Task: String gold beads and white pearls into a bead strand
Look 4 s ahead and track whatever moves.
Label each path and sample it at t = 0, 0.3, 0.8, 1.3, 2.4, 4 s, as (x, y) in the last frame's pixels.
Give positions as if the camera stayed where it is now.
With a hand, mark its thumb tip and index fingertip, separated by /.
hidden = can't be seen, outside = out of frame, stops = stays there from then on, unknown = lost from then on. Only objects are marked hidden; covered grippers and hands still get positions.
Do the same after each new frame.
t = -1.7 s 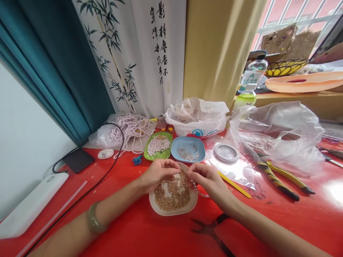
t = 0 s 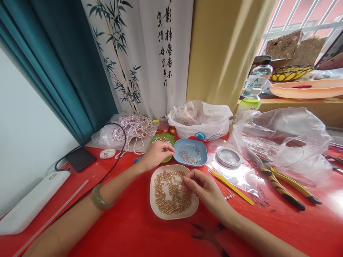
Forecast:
left hand: (175, 153)/(176, 154) (178, 153)/(179, 154) (178, 152)/(179, 155) (180, 150)/(181, 151) (182, 169)/(180, 170) (154, 154)/(155, 154)

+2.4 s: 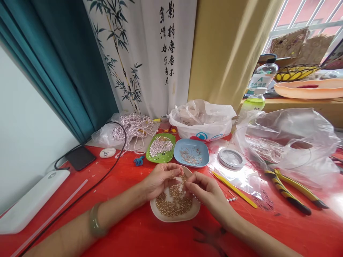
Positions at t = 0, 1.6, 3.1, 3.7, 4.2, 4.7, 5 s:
pearl and gold bead strand: (231, 200) (232, 200) (234, 200) (235, 201) (206, 194) stops
left hand: (183, 170)/(182, 172) (155, 154)/(156, 154) (165, 134)/(165, 131) (170, 132)/(170, 133) (189, 157)/(189, 160) (191, 159)/(188, 160) (191, 159)/(188, 161)
right hand: (186, 184)/(189, 189) (184, 177)/(188, 188) (184, 178)/(188, 188) (185, 177)/(188, 187) (193, 171)/(195, 181) stops

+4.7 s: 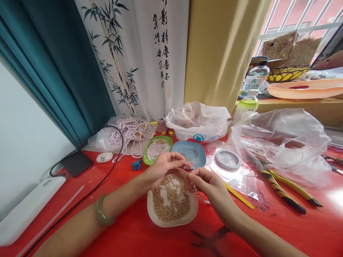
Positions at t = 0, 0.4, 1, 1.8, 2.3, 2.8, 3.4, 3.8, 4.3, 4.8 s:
pearl and gold bead strand: (200, 197) (200, 197) (199, 195) (198, 187) (195, 196) (193, 196) (181, 197) (176, 201) (181, 213) (178, 204)
left hand: (187, 162)/(184, 163) (187, 162)/(184, 164) (188, 162)/(187, 164) (193, 173)/(192, 170) (194, 178)/(192, 174) (193, 175)/(191, 171) (191, 173)/(192, 173) (199, 183)/(197, 185) (204, 198)/(205, 197) (195, 182)/(194, 182)
right hand: (188, 174)/(190, 184) (189, 174)/(190, 182) (190, 172)/(191, 181) (196, 168)/(195, 173) (196, 171)/(194, 173) (202, 164)/(198, 162) (200, 165)/(200, 173) (200, 172)/(201, 180) (202, 186)/(206, 197) (200, 173)/(197, 178)

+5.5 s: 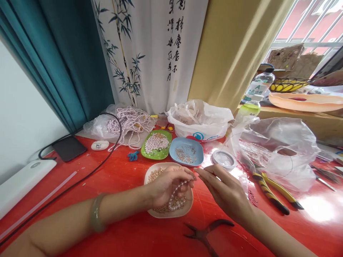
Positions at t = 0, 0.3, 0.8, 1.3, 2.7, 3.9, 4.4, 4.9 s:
right hand: (207, 177)/(195, 172) (207, 178)/(196, 177) (204, 180)/(198, 182) (205, 180)/(199, 185) (205, 180)/(201, 183) (201, 177)/(196, 183) (200, 179)/(196, 186) (202, 182)/(197, 188)

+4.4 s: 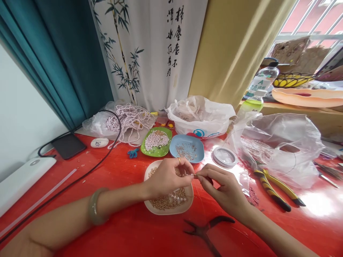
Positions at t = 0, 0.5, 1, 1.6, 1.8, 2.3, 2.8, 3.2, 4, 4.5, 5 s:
pearl and gold bead strand: (177, 198) (178, 197) (177, 198) (178, 199) (178, 198) (177, 193) (176, 192) (176, 191) (177, 191) (177, 193) (175, 196)
left hand: (193, 177)/(193, 175) (191, 177)/(192, 176) (191, 179)/(192, 178) (190, 180)/(192, 180) (191, 180)/(192, 180) (196, 175)/(194, 173) (193, 171)/(194, 171) (192, 170)/(193, 170) (190, 170)/(193, 172) (190, 174)/(192, 175) (184, 173)/(185, 176)
right hand: (201, 176)/(196, 183) (202, 179)/(197, 185) (206, 182)/(200, 189) (206, 183)/(201, 188) (204, 183)/(199, 189) (199, 174)/(198, 182) (197, 173)/(197, 180) (197, 173)/(197, 182) (198, 172)/(197, 180) (196, 172)/(194, 182) (196, 172)/(191, 171)

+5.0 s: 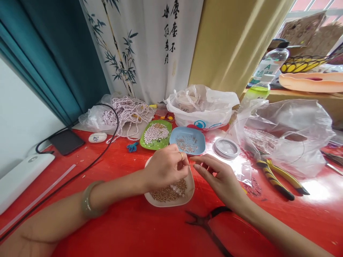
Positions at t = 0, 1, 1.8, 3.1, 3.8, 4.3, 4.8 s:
yellow tweezers: (245, 191) (245, 191) (211, 150) (213, 161) (203, 168) stops
left hand: (185, 166)/(186, 169) (183, 162)/(183, 165) (184, 161)/(185, 164) (185, 163)/(185, 166) (181, 159)/(183, 165) (182, 160)/(183, 167) (183, 161)/(184, 167)
right hand: (197, 164)/(192, 164) (245, 105)/(249, 120) (217, 153)/(212, 154) (217, 164)/(212, 170) (208, 172)/(202, 174) (206, 172)/(202, 176) (206, 168)/(207, 181)

